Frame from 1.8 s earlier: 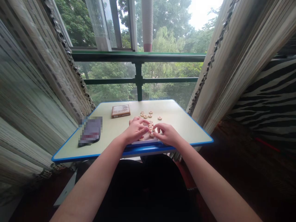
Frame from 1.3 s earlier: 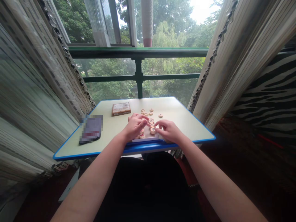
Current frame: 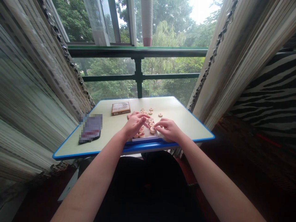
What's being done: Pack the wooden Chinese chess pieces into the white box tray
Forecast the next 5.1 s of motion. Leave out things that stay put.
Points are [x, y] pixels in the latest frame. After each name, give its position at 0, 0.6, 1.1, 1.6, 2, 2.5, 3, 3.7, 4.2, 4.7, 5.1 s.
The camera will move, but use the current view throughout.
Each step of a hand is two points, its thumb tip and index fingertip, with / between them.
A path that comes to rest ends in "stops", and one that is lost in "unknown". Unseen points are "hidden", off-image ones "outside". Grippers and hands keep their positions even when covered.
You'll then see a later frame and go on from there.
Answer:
left hand: [146, 116]/[150, 127] [135, 94]/[136, 94] [142, 108]/[142, 109] [144, 111]/[144, 112] [143, 111]/[144, 111] [135, 110]/[143, 108] [136, 111]/[143, 111] [141, 114]/[141, 115] [142, 114]/[142, 116] stops
right hand: [156, 127]/[154, 128] [155, 100]/[152, 100] [150, 110]/[148, 110] [150, 111]/[149, 111] [152, 110]/[151, 110] [155, 108]/[152, 109] [150, 112]/[149, 112] [151, 114]/[147, 116] [152, 111]/[148, 112] [153, 110]/[150, 111] [153, 110]/[150, 111]

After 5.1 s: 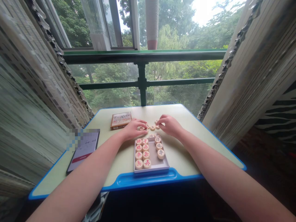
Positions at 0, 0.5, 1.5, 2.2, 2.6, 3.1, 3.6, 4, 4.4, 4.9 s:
round wooden chess piece with black chariot character: hidden [150, 125] [151, 124] [152, 124] [153, 123] [159, 142] [162, 158] [162, 159] stops
left hand: [147, 131]/[148, 130] [148, 127]/[148, 123] [148, 126]/[148, 124] [149, 127]/[149, 124] [151, 127]/[151, 124] [155, 154]/[156, 147] [162, 178]/[163, 168] [162, 180]/[164, 171] [163, 180]/[164, 172] [163, 179]/[162, 173]
right hand: [160, 124]/[156, 126] [152, 128]/[150, 124] [151, 128]/[150, 122] [152, 127]/[152, 125] [153, 127]/[153, 124] [164, 152]/[162, 145] [166, 165]/[163, 158] [166, 166]/[163, 162] [166, 170]/[163, 168] [167, 169]/[164, 168]

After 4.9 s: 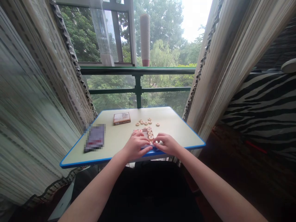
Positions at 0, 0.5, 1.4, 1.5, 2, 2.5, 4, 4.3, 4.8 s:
left hand: [151, 148]/[151, 147] [151, 146]/[152, 146] [141, 114]/[141, 115] [140, 114]/[141, 115] [142, 119]/[142, 121] [143, 121]/[143, 122] [143, 124]/[142, 124] [142, 125]/[142, 124] [137, 122]/[140, 121]
right hand: [154, 144]/[153, 144] [154, 144]/[153, 145] [147, 119]/[144, 118] [147, 117]/[144, 116] [147, 119]/[146, 119] [148, 122]/[146, 123] [146, 125]/[146, 125] [145, 125]/[146, 124] [151, 118]/[148, 119]

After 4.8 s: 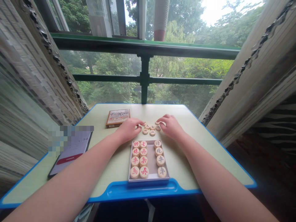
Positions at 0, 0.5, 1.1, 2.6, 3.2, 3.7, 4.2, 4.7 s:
round wooden chess piece with black horse character: hidden hidden [148, 126] [148, 123] [150, 124] [163, 144] [165, 170] [163, 171]
left hand: [140, 127]/[145, 125] [144, 126]/[148, 128] [142, 124]/[146, 126] [147, 125]/[147, 122] [150, 127]/[149, 124] [163, 153]/[161, 144] [165, 184]/[165, 170] [161, 182]/[160, 174]
right hand: [161, 123]/[156, 123] [152, 127]/[150, 127] [148, 127]/[149, 127] [148, 126]/[149, 123] [152, 126]/[151, 123] [164, 150]/[162, 143] [168, 176]/[165, 167] [164, 179]/[163, 170]

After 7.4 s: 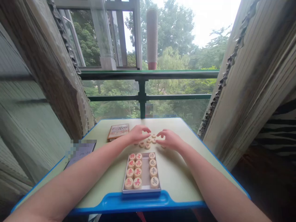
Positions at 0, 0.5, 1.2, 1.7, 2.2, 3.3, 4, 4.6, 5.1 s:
round wooden chess piece with black advisor character: hidden hidden [151, 134] [150, 135] [145, 143] [146, 151] [146, 156] [145, 160] [145, 159]
left hand: [150, 135]/[151, 134] [146, 137]/[147, 137] [150, 136]/[151, 133] [149, 136]/[150, 135] [144, 145]/[145, 143] [143, 154]/[143, 152] [143, 158]/[144, 154] [143, 155]/[145, 153] [144, 157]/[145, 162]
right hand: [156, 141]/[156, 138] [153, 142]/[154, 141] [152, 137]/[151, 132] [150, 138]/[149, 134] [146, 146]/[146, 143] [150, 148]/[147, 147] [154, 140]/[151, 139] stops

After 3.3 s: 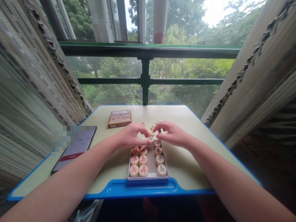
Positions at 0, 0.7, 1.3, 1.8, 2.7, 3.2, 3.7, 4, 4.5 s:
round wooden chess piece with black advisor character: [151, 138] [151, 143] stops
left hand: [150, 142]/[149, 139] [149, 145]/[150, 141] [150, 143]/[151, 140] [150, 145]/[151, 149] [137, 127]/[146, 124] [138, 129]/[146, 124] [143, 129]/[146, 127] stops
right hand: [157, 135]/[154, 134] [163, 126]/[159, 126] [163, 125]/[159, 125] [163, 125]/[159, 126] [167, 135]/[161, 125] [161, 131]/[157, 128] [162, 129]/[157, 128] stops

